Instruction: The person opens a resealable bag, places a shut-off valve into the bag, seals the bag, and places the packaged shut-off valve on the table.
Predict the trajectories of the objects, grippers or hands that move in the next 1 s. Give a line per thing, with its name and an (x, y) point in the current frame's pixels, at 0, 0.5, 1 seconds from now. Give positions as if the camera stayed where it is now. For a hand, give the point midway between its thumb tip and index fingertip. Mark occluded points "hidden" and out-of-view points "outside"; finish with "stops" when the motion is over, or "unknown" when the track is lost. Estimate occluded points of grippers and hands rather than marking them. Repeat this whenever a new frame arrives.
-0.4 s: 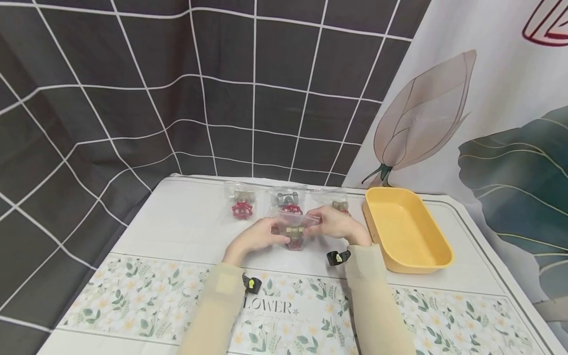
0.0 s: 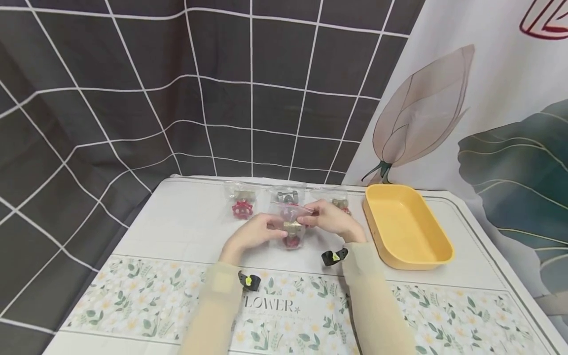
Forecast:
clear resealable bag containing a brass shut-off valve with red handle: (292, 231) (252, 200) (208, 190)
left hand: (289, 228) (252, 199) (207, 191)
right hand: (301, 222) (262, 190) (219, 187)

